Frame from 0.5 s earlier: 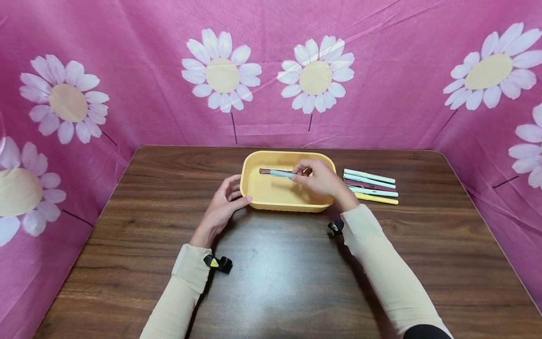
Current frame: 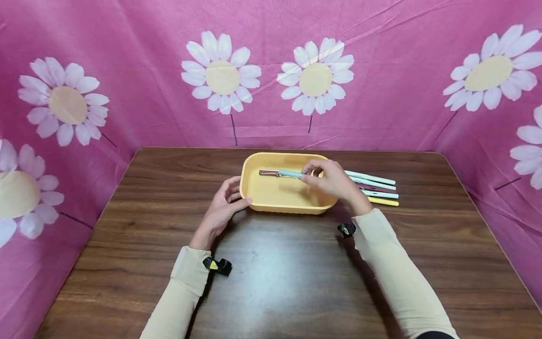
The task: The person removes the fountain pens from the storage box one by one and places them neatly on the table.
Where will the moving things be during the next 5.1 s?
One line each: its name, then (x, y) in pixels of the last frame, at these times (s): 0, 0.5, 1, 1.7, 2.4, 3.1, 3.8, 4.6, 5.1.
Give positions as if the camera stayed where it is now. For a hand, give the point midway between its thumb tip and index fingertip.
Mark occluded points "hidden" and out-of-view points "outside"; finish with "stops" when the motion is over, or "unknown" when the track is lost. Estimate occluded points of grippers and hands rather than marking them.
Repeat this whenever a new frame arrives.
light blue fountain pen: (302, 176) (320, 176) (330, 177) (342, 179) (352, 182) (362, 185) (367, 195) (370, 201) (371, 202)
right hand: (307, 177) (325, 176) (336, 178) (350, 182) (359, 185) (368, 186) (372, 197) (376, 202) (376, 201)

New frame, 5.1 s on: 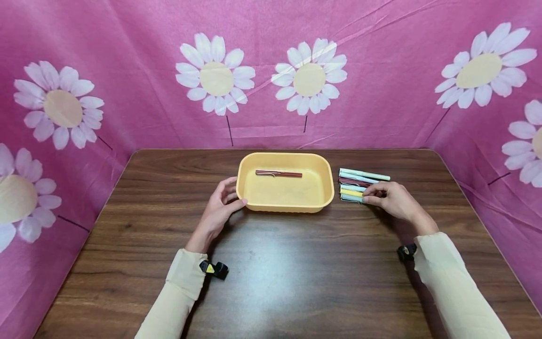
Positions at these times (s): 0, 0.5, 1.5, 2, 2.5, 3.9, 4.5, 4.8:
right hand: (371, 199) (363, 190) (337, 178) (307, 176) (293, 173) (279, 174) (282, 181) (281, 181)

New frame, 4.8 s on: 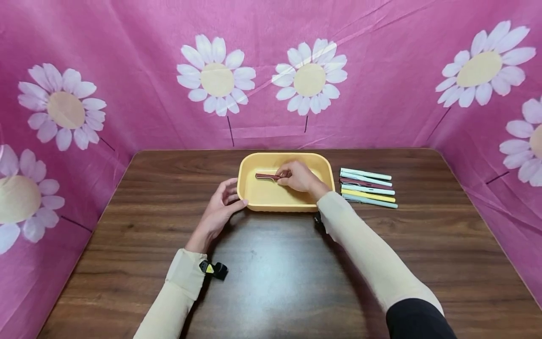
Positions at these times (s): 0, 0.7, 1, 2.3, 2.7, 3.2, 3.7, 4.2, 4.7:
dark red fountain pen: (279, 178) (279, 174) (283, 173) (317, 175) (325, 176) (337, 179) (347, 182) (355, 185) (362, 191)
right hand: (282, 181) (284, 177) (290, 176) (327, 178) (335, 178) (347, 182) (357, 187) (365, 189) (371, 195)

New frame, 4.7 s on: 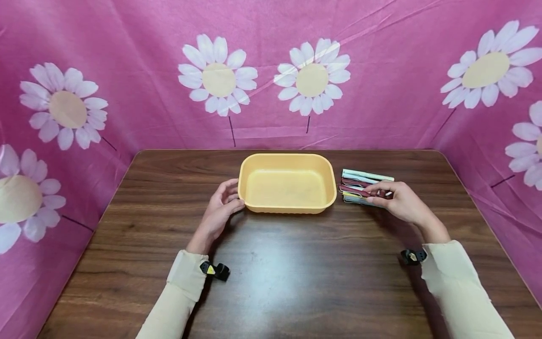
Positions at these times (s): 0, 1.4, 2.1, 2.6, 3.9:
dark red fountain pen: (364, 193) (371, 205) stops
right hand: (373, 198) (379, 207) (381, 208) (382, 209) (378, 201)

